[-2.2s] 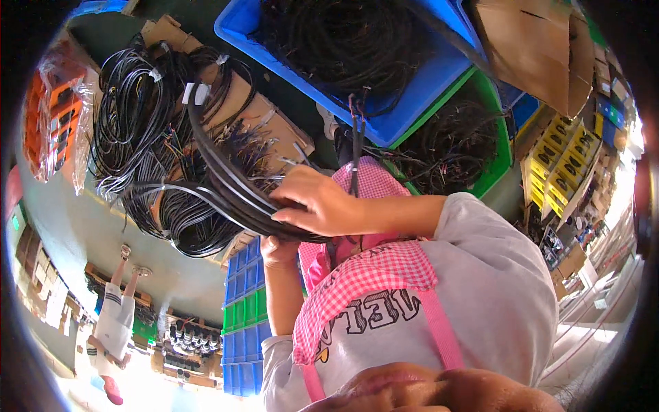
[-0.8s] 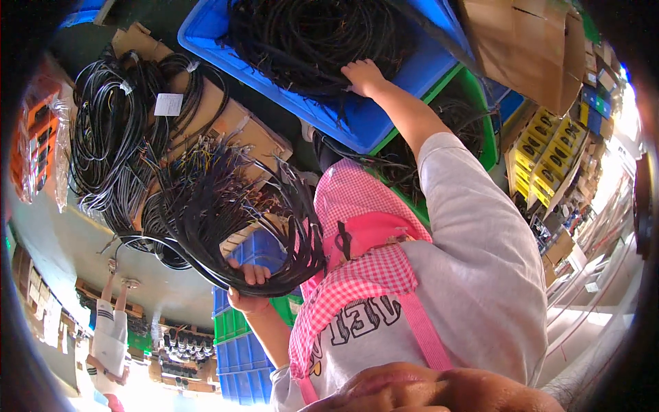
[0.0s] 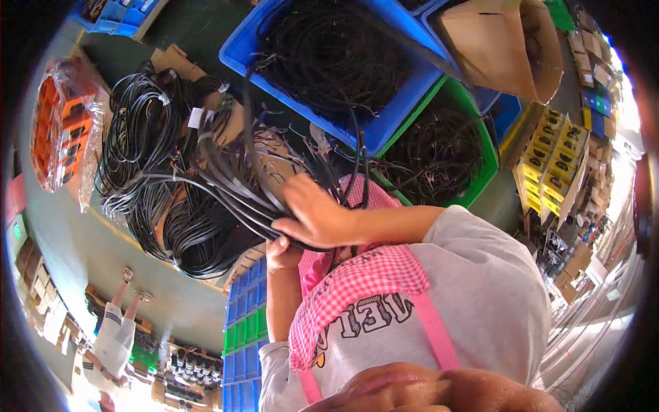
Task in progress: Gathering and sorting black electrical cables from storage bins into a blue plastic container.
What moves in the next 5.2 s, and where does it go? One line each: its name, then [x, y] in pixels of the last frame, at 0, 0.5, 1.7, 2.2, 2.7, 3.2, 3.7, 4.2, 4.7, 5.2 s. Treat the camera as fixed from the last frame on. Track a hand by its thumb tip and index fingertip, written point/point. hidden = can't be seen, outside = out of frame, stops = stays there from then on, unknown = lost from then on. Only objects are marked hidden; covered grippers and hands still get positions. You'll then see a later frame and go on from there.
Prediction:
bundle of coiled black cables: [263, 211] [244, 242] [260, 310] [246, 254] [250, 225] [249, 252] [230, 270] [257, 241] [234, 327] [186, 360]
looped black cable with white tie: hidden hidden [301, 57] [338, 66] [463, 22] [497, 19] [431, 32] [278, 202] hidden hidden
left hand: [280, 239]/[284, 207] [229, 301]/[232, 259] [233, 341]/[249, 331] [219, 296]/[230, 272] [215, 260]/[237, 219] [210, 297]/[242, 251] [193, 307]/[216, 269] [204, 273]/[223, 175] [217, 374]/[196, 297] outside/[136, 390]
right hand: [282, 224]/[281, 192] [274, 132]/[278, 133] [299, 47]/[314, 48] [365, 42]/[356, 48] [500, 55]/[472, 58] [556, 73]/[521, 60] [503, 133]/[452, 131] [346, 264]/[347, 244] [327, 360]/[322, 334] [342, 137]/[342, 134]

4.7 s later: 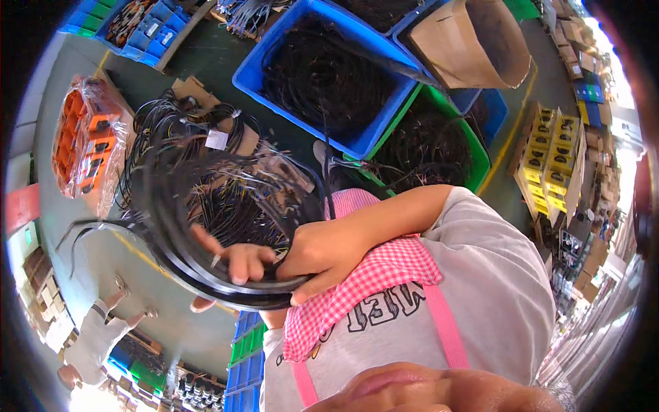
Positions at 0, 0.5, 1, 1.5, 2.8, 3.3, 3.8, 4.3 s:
bundle of coiled black cables: [221, 252] [176, 310] [240, 251] [238, 252] [265, 211] [271, 222] [258, 230] [212, 280]
black sleeved cable: hidden hidden hidden [311, 61] [308, 64] [314, 71] [240, 169] hidden
left hand: [198, 311]/[196, 218] [155, 375]/[117, 321] [209, 283]/[224, 249] [215, 292]/[221, 250] [239, 250]/[259, 217] [244, 246]/[264, 219] [222, 256]/[255, 210] [195, 340]/[207, 293]
right hand: [305, 301]/[303, 280] [334, 145]/[334, 143] [360, 125]/[354, 119] [328, 88]/[334, 92] [309, 66]/[306, 62] [331, 67]/[335, 59] [288, 222]/[278, 203] [240, 230]/[224, 209]

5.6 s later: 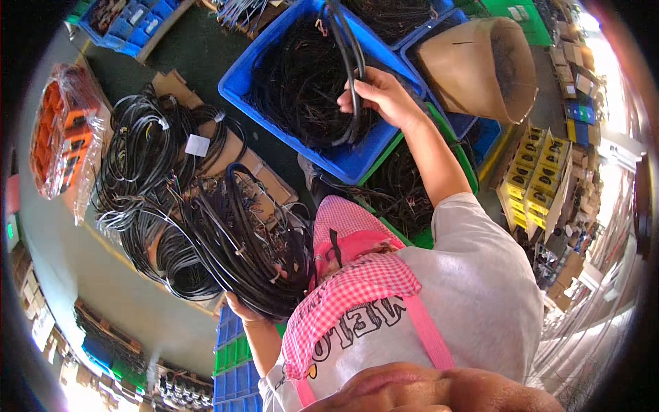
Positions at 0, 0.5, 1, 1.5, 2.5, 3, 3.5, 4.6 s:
bundle of coiled black cables: [252, 263] [229, 300] [255, 291] [255, 255] [260, 238] [263, 244] [256, 255] [267, 240]
looped black cable: [350, 72] [205, 295] hidden hidden hidden hidden hidden hidden
branched black cable harness: hidden hidden hidden hidden [290, 104] [291, 102] [487, 98] [305, 66]
left hand: [225, 294]/[255, 257] [198, 318]/[203, 276] [214, 304]/[223, 271] [231, 256]/[241, 226] [238, 242]/[246, 225] [241, 247]/[251, 234] [244, 257]/[258, 248] [256, 233]/[264, 219]
right hand: [355, 84]/[346, 88] [246, 330]/[245, 309] [221, 289]/[224, 264] [308, 141]/[313, 138] [287, 97]/[288, 104] [299, 109]/[298, 117] [546, 117]/[522, 112] [288, 75]/[300, 75]

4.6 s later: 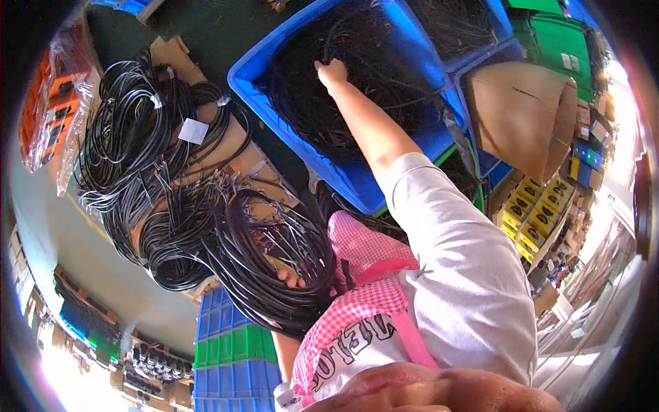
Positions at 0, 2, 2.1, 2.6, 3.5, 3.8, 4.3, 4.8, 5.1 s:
bundle of coiled black cables: [270, 273] [330, 357] [360, 358] [427, 344] [477, 315] [494, 300] [533, 259] [568, 218] [579, 187]
branched black cable harness: [335, 57] [495, 392] [492, 384] [486, 366] [481, 332] [499, 307] [528, 270] [560, 224] [577, 193]
left hand: [257, 262]/[269, 250] [345, 339]/[364, 337] [376, 339]/[384, 338] [436, 330]/[424, 333] [482, 320]/[468, 317] [500, 307]/[487, 301] [542, 253]/[532, 252] [574, 217]/[565, 216] [585, 183]/[577, 184]
right hand: [313, 63]/[326, 65] outside [497, 406]/[502, 405] [492, 377]/[496, 376] [484, 335]/[484, 330] [502, 307]/[500, 303] [527, 276]/[525, 274] [559, 229]/[557, 228] [576, 198]/[575, 198]

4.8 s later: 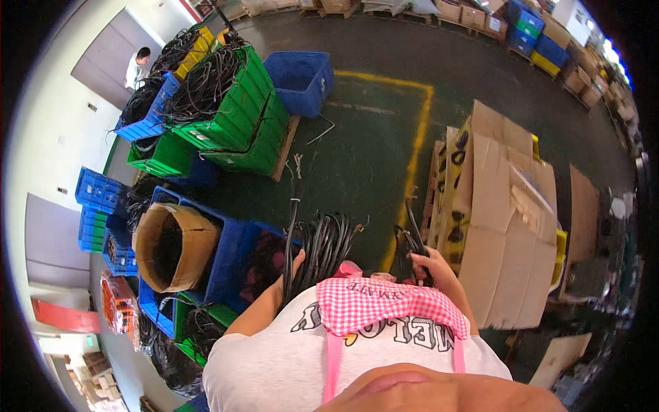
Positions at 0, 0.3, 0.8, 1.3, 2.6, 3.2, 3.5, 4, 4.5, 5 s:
bundle of coiled black cables: [321, 247] [342, 156] [361, 58] [353, 27] [337, 1] outside [291, 3] outside outside outside
branched black cable harness: [412, 245] [425, 136] [446, 72] [394, 16] hidden hidden hidden hidden hidden hidden
left hand: [296, 244]/[326, 251] [320, 144]/[346, 156] [349, 47]/[367, 58] [340, 21]/[355, 27] outside/[339, 1] [297, 4]/[305, 4] [283, 8]/[289, 7] outside/[256, 0] outside outside
right hand: [415, 256]/[414, 258] [437, 141]/[437, 146] [450, 70]/[451, 74] [400, 15]/[402, 17] outside/[340, 6] outside/[308, 2] outside/[294, 4] outside/[255, 1] outside outside

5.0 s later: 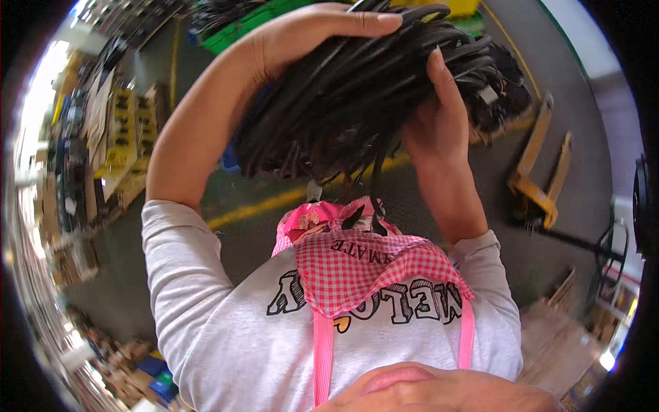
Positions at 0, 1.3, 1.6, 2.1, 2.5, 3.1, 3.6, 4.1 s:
bundle of coiled black cables: [345, 103] [334, 113] [326, 112] [299, 120] [288, 120] [291, 113] [391, 217] [449, 267]
left hand: [392, 22]/[391, 48] [337, 101]/[342, 95] [335, 102]/[337, 98] [296, 114]/[305, 109] [283, 115]/[294, 111] [276, 122]/[288, 112] [373, 229]/[376, 200] [444, 277]/[442, 244]
right hand: [440, 52]/[401, 36] [353, 99]/[336, 98] [351, 98]/[335, 97] [313, 105]/[301, 108] [300, 107]/[289, 111] [297, 112]/[284, 113] [394, 224]/[375, 213] [458, 273]/[444, 256]

